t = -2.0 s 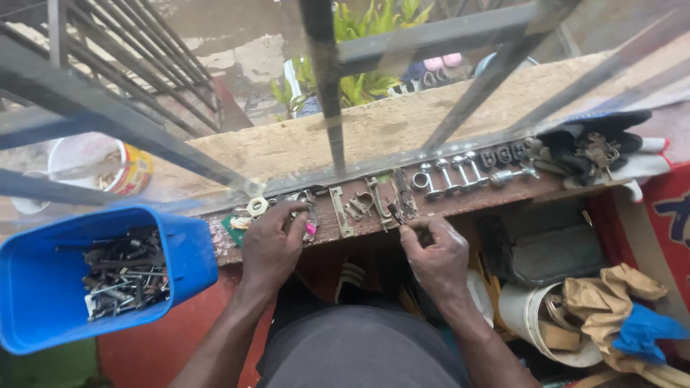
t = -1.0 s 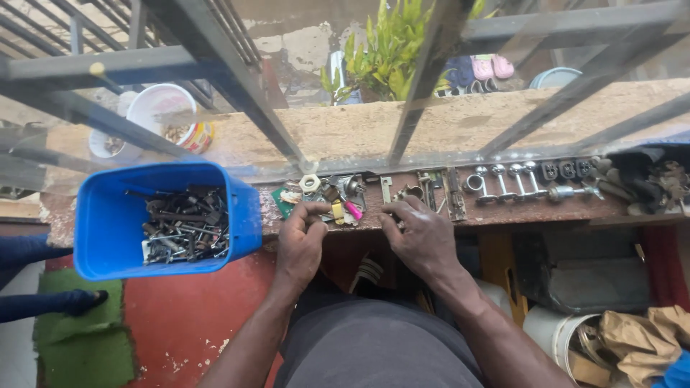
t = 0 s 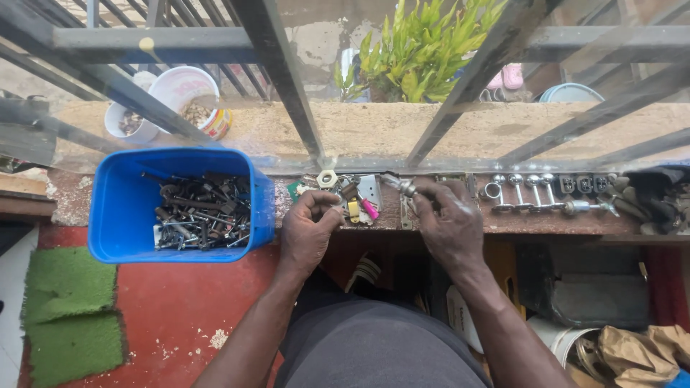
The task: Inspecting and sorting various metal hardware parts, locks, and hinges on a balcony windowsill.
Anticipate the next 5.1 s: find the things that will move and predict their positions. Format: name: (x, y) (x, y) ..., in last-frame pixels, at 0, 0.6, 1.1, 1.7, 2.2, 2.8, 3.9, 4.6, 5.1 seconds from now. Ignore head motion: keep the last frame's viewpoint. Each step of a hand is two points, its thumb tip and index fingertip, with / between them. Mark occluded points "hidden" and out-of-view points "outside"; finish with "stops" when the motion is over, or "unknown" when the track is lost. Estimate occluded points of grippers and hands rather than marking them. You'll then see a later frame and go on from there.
silver cylindrical lock barrel: (403, 186) (429, 197) (510, 204) (430, 205) (401, 208) (366, 192) stops
square silver drawer lock: hidden hidden hidden hidden hidden hidden hidden (344, 193) (323, 190)
left hand: (339, 209)/(337, 202) (353, 196)/(354, 188) (366, 195)/(367, 187) (353, 222)/(351, 201) (361, 225)/(365, 209) (337, 227)/(333, 215) (322, 202)/(317, 201) (339, 206)/(340, 203) (319, 199)/(318, 197)
right hand: (418, 198)/(419, 192) (459, 205)/(459, 197) (542, 212)/(543, 206) (449, 209)/(447, 201) (417, 213)/(415, 210) (372, 199)/(375, 193) (381, 229)/(382, 222) (370, 217)/(364, 204) (368, 216)/(372, 200)

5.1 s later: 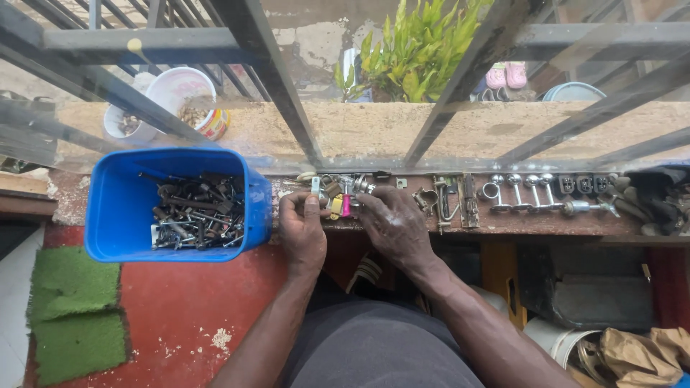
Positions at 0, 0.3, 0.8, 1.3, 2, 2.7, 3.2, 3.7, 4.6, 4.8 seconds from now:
round chrome cap: hidden (368, 208) (459, 223) (450, 224) (458, 219) (444, 209) (465, 220) (489, 191) (483, 193) (483, 193)
left hand: (313, 197)/(312, 195) (308, 191)/(305, 189) (332, 194)/(326, 186) (384, 208)/(384, 200) (418, 200)/(421, 198) (436, 208)/(439, 197) (451, 218)/(453, 210) (429, 212)/(433, 200) (322, 206)/(320, 199) (321, 214)/(315, 211)
right hand: (361, 214)/(364, 198) (367, 220)/(374, 204) (454, 231)/(464, 212) (445, 236)/(451, 216) (454, 227)/(459, 213) (463, 210)/(454, 202) (456, 235)/(467, 211) (482, 203)/(494, 179) (407, 215)/(407, 205) (378, 216)/(381, 208)

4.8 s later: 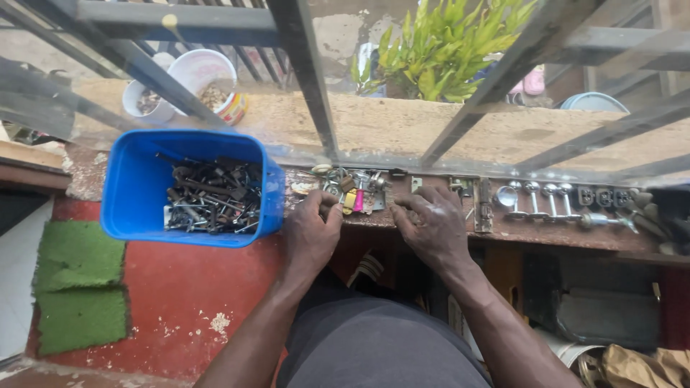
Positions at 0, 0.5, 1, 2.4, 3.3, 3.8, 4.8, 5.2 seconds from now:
silver cylindrical lock barrel: (377, 182) (374, 180) (403, 188) (544, 296) hidden hidden hidden hidden
pink padlock: (359, 199) (359, 199) (359, 199) (359, 199) (359, 199) (359, 199) (350, 201) (375, 194)
left hand: (339, 204)/(334, 201) (338, 216)/(333, 210) (339, 213)/(334, 209) (455, 231)/(458, 219) (422, 189)/(421, 179) (336, 210)/(331, 199) (348, 209)/(343, 198) (352, 207)/(347, 196)
right hand: (396, 211)/(400, 202) (376, 192)/(381, 174) (406, 204)/(411, 195) (564, 324)/(566, 312) (587, 305)/(588, 302) (395, 208)/(396, 199) (365, 201)/(350, 190) (374, 198)/(377, 183)

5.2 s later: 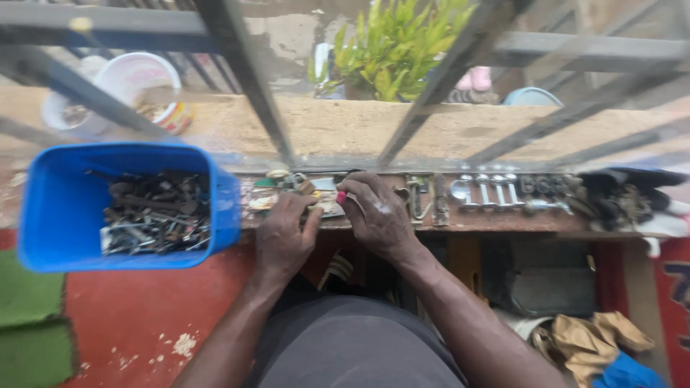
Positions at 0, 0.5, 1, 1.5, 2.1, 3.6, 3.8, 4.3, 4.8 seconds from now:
pink padlock: (342, 197) (518, 208) (490, 218) (470, 221) (445, 223) hidden hidden hidden (560, 336)
yellow padlock: (312, 204) (312, 204) (312, 204) (312, 204) (312, 204) (312, 204) (312, 214) (345, 206) (422, 225)
left hand: (319, 212)/(314, 201) (342, 211)/(340, 197) (332, 209)/(330, 196) (319, 210)/(316, 192) (335, 223)/(332, 203) (296, 218)/(284, 200) (296, 219)/(283, 199) (292, 215)/(286, 201) (384, 222)/(380, 214)
right hand: (340, 201)/(342, 186) (508, 211)/(523, 196) (483, 224)/(499, 204) (471, 226)/(501, 198) (452, 227)/(453, 215) (333, 215)/(333, 204) (315, 227)/(313, 207) (350, 208)/(352, 199) (426, 228)/(429, 223)

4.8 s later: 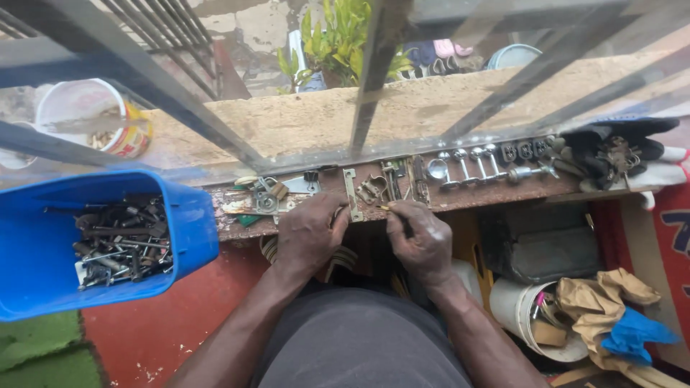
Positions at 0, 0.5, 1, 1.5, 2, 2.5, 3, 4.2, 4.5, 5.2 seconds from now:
yellow padlock: (386, 208) (376, 219) (374, 204) (371, 203) (371, 203) (369, 201) (364, 205) (354, 204) (350, 204) hidden
narrow metal strike plate: (353, 194) (349, 190) (346, 187) (343, 184) (355, 211) (337, 192) (349, 187) (340, 189) (332, 194) (332, 194)
left hand: (350, 211)/(344, 203) (378, 194)/(368, 176) (368, 193)/(356, 182) (360, 216)/(347, 201) (352, 214)/(353, 191) (350, 230)/(350, 206) (355, 222)/(350, 211) (349, 227)/(342, 217) (321, 221)/(315, 214) (283, 226)/(269, 218)
right hand: (392, 211)/(395, 205) (377, 236)/(379, 228) (384, 228)/(379, 216) (373, 226)/(373, 215) (361, 222)/(367, 213) (359, 215)/(368, 213) (367, 222)/(370, 205) (356, 222)/(360, 207) (355, 217)/(357, 207) (292, 217)/(294, 196)

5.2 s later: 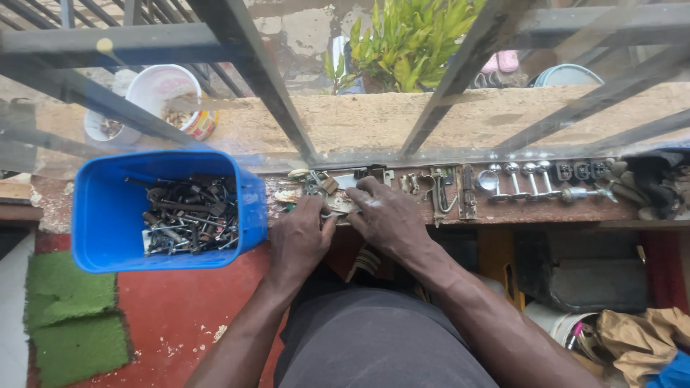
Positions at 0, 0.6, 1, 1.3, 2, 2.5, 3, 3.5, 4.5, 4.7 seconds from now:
long rusty white latch plate: (321, 200) (320, 199) (322, 213) (341, 214) (414, 213) (406, 216) (374, 237) (367, 215) (373, 212) (373, 212)
grey square metal plate: (345, 184) (345, 184) (345, 184) (345, 184) (357, 195) (349, 195) (336, 207) (336, 202) (355, 204) (355, 204)
brown brass padlock: (329, 185) (329, 185) (329, 185) (329, 185) (329, 185) (329, 185) (329, 185) (329, 185) (356, 188) (374, 206)
left hand: (335, 218)/(323, 209) (318, 220)/(312, 215) (323, 221)/(328, 210) (331, 213)/(343, 207) (352, 203)/(345, 189) (367, 211)/(357, 218) (350, 229)/(342, 231) (363, 225)/(350, 225) (355, 193)/(356, 182) (369, 213)/(372, 205)
right hand: (346, 211)/(350, 191) (356, 213)/(352, 213) (360, 242)/(362, 233) (382, 242)/(386, 231) (431, 249)/(428, 242) (424, 247)/(421, 243) (389, 269)/(388, 265) (373, 248)/(374, 242) (402, 242)/(400, 235) (404, 202)/(388, 205)

